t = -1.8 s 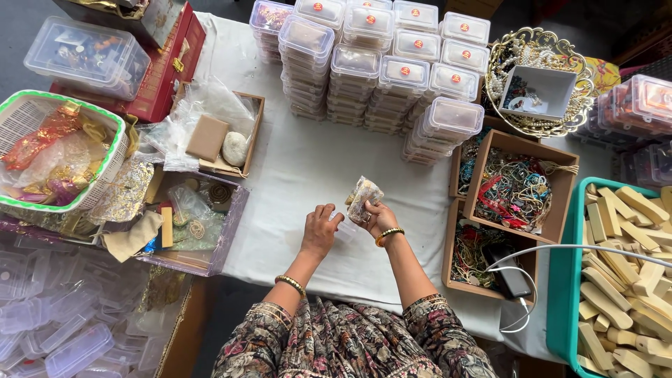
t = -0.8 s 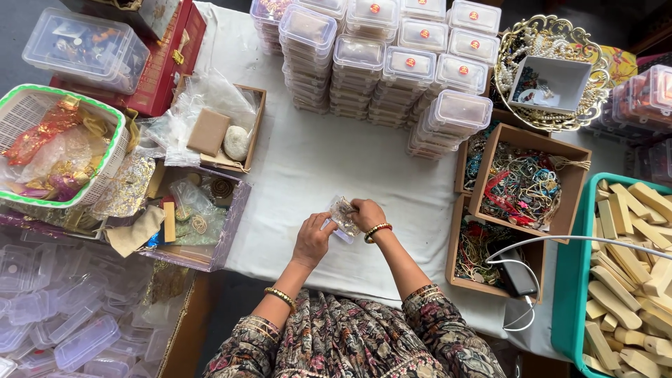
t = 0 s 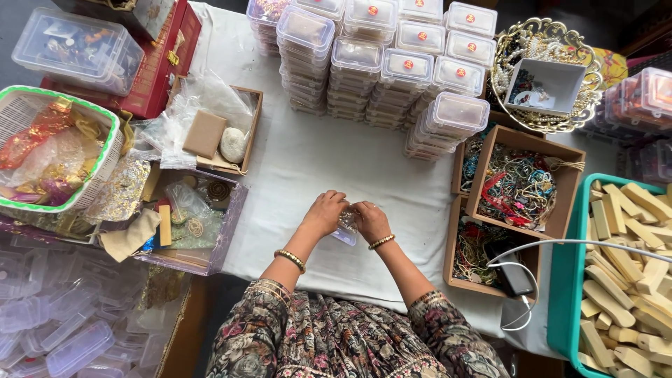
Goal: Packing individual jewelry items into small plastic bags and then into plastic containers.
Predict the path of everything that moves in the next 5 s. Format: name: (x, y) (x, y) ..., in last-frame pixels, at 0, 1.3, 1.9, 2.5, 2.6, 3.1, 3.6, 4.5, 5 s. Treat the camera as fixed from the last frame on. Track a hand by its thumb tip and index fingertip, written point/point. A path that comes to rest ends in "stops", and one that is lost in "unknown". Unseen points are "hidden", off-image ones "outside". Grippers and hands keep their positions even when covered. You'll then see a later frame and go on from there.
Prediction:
clear plastic container with red sticker: (344, 230) (346, 229) (345, 228) (347, 217) (349, 214) (348, 212) (348, 211) (353, 200) (352, 177)
left hand: (336, 215)/(347, 202) (340, 214)/(342, 204) (336, 218)/(341, 208) (332, 235)/(332, 196) (337, 225)/(332, 196) (337, 221)/(339, 196) (334, 229)/(338, 198) (346, 191)/(344, 192) (339, 179)/(335, 177)
right hand: (354, 213)/(353, 209) (356, 222)/(358, 212) (355, 220)/(351, 205) (357, 240)/(367, 202) (358, 229)/(371, 199) (355, 233)/(362, 201) (355, 233)/(361, 201) (356, 217)/(360, 196) (386, 218)/(401, 195)

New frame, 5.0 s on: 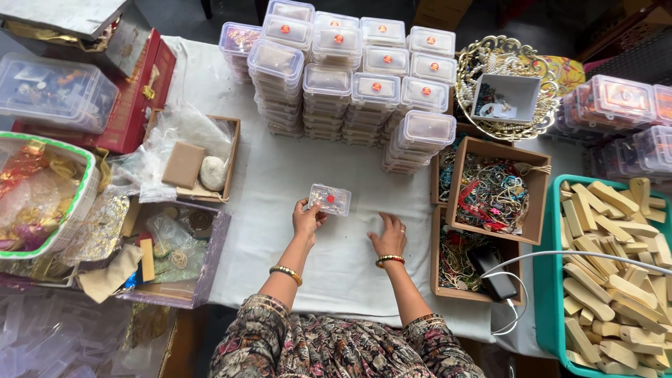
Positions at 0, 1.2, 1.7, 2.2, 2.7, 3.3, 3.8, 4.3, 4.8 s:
clear plastic container with red sticker: (330, 200) (397, 128) (409, 127) (422, 126) stops
clear plastic container with plain lid: (428, 128) (461, 112) (429, 103) (329, 78) (324, 68) stops
left hand: (319, 202)/(315, 200) (375, 138)/(370, 132) (396, 140)/(387, 130) (305, 212)/(306, 210) (209, 225)/(210, 220) (194, 249)/(193, 240) (327, 266)/(331, 262) (325, 277)/(328, 272) (354, 239)/(358, 226)
right hand: (368, 235)/(381, 212) (448, 135)/(473, 101) (422, 127)/(443, 89) (337, 101)/(340, 62) (323, 193)/(321, 173) (371, 223)/(374, 208) (472, 206)/(482, 197) (475, 183)/(478, 181) (475, 183)/(471, 181)

